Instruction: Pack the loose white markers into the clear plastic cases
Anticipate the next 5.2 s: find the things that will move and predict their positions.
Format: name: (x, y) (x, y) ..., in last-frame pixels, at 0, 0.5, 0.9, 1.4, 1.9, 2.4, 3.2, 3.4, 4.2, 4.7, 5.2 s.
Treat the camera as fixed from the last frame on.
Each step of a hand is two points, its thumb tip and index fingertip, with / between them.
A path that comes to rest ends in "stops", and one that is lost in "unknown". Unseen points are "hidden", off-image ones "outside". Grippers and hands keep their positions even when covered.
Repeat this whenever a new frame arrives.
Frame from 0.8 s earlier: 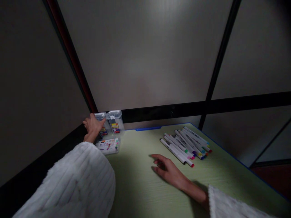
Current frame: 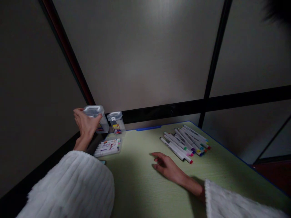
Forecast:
clear plastic case with hinged lid: (97, 119) (97, 118) (119, 145) (141, 147) (143, 145) (143, 154) (144, 153) (143, 149) (145, 145) stops
left hand: (100, 115)/(84, 110) (96, 116)/(70, 107) (106, 142)/(88, 135) (127, 141)/(118, 139) (149, 151)/(139, 142) unknown
right hand: (154, 165)/(151, 155) (154, 165)/(151, 155) (154, 165)/(151, 153) (153, 168)/(153, 149) (154, 162)/(155, 147) (157, 160)/(155, 145) (153, 165)/(158, 143) (156, 162)/(159, 146) (157, 161)/(160, 148) (157, 162)/(161, 151) (157, 163)/(162, 151)

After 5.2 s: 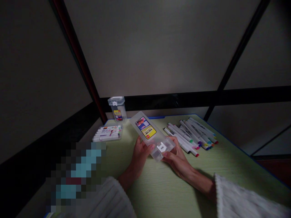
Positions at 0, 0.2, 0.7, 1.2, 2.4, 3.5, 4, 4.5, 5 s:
clear plastic case with hinged lid: (150, 134) (150, 134) (150, 134) (149, 134) (149, 136) (146, 138) (142, 136) (143, 139) (145, 140)
left hand: (154, 145)/(148, 134) (155, 145)/(148, 134) (154, 145)/(148, 135) (154, 145)/(147, 135) (157, 146)/(144, 136) (145, 136)/(144, 135) (135, 131)/(140, 133) unknown
right hand: (163, 153)/(168, 141) (163, 153)/(168, 142) (163, 152)/(167, 141) (162, 151)/(166, 141) (159, 148)/(163, 144) (159, 154)/(158, 137) (159, 152)/(161, 138) (155, 162)/(155, 141) (153, 169)/(154, 149)

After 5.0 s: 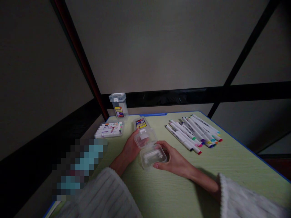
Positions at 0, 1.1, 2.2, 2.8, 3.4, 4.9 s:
white marker with black ends: (178, 138) (178, 138) (176, 134) (175, 136) (166, 131) (168, 143)
left hand: (138, 130)/(145, 130) (140, 131)/(149, 132) (132, 132)/(131, 130) (145, 146)/(147, 139) (152, 143)/(143, 129) (160, 150)/(157, 156)
right hand: (154, 165)/(155, 146) (155, 167)/(156, 151) (181, 139)/(179, 138) (179, 140)/(181, 140) (173, 138)/(172, 138) (165, 147)/(161, 143)

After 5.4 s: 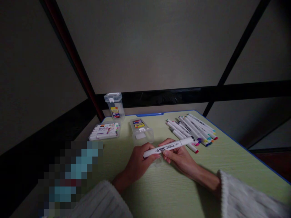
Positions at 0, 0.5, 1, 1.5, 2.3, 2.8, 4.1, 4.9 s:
white marker with black ends: (169, 147) (168, 148) (168, 147) (171, 141) (167, 144) (161, 153) (158, 146) (164, 141)
left hand: (159, 154)/(156, 157) (159, 156)/(151, 163) (157, 153)/(156, 154) (155, 151)/(157, 148) (172, 179)/(166, 173) (158, 152)/(154, 143) (140, 139)/(132, 136) (130, 136)/(132, 140)
right hand: (162, 152)/(159, 148) (162, 152)/(161, 151) (164, 150)/(161, 147) (166, 147)/(163, 141) (167, 155)/(163, 161) (163, 159)/(155, 165) (166, 153)/(166, 151) (169, 143)/(171, 144)

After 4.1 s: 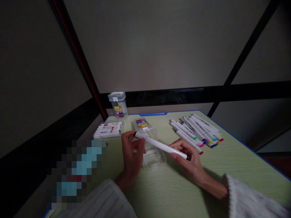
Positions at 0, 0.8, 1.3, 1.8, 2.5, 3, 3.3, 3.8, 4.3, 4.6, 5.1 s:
white marker with black ends: (161, 146) (167, 141) (159, 143) (159, 145) (152, 145) (146, 143) (143, 140) (140, 138) hidden hidden hidden
left hand: (143, 138)/(135, 135) (134, 135)/(135, 140) (143, 139)/(144, 140) (161, 157)/(165, 148) (159, 153)/(159, 148) (153, 150)/(152, 146) (153, 151)/(151, 146) (146, 147)/(149, 148) (146, 148)/(148, 146) (143, 148)/(147, 143) (143, 145)/(147, 142)
right hand: (170, 154)/(170, 151) (173, 143)/(174, 144) (165, 148)/(163, 144) (162, 152)/(159, 144) (163, 151)/(162, 149) (164, 150)/(163, 150) (163, 149)/(163, 151) (164, 149)/(164, 152) (164, 151)/(164, 153) (164, 150)/(164, 154) (181, 139)/(180, 140)

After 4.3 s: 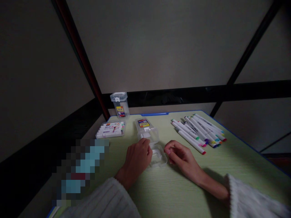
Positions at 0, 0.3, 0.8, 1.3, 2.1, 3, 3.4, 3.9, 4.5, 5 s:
white marker with red ends: (192, 142) (192, 142) hidden hidden (187, 143) (177, 144) stops
white marker with pale pink ends: hidden hidden hidden hidden hidden (181, 134) (179, 134) (174, 124) (163, 140) (161, 140)
left hand: (147, 147)/(149, 146) (145, 147)/(149, 143) (144, 145)/(148, 141) (149, 144)/(150, 144) (157, 150)/(157, 153) (157, 151)/(158, 155) (157, 152)/(158, 156) (156, 150)/(157, 152) (148, 137)/(149, 140) (143, 134)/(144, 136)
right hand: (166, 150)/(166, 153) (166, 149)/(166, 153) (183, 139)/(181, 140) (190, 139)/(193, 140) (192, 136)/(193, 139) (181, 141)/(187, 143) (182, 141)/(188, 146) (180, 135)/(183, 136) (177, 145)/(177, 144) (176, 146)/(174, 143)

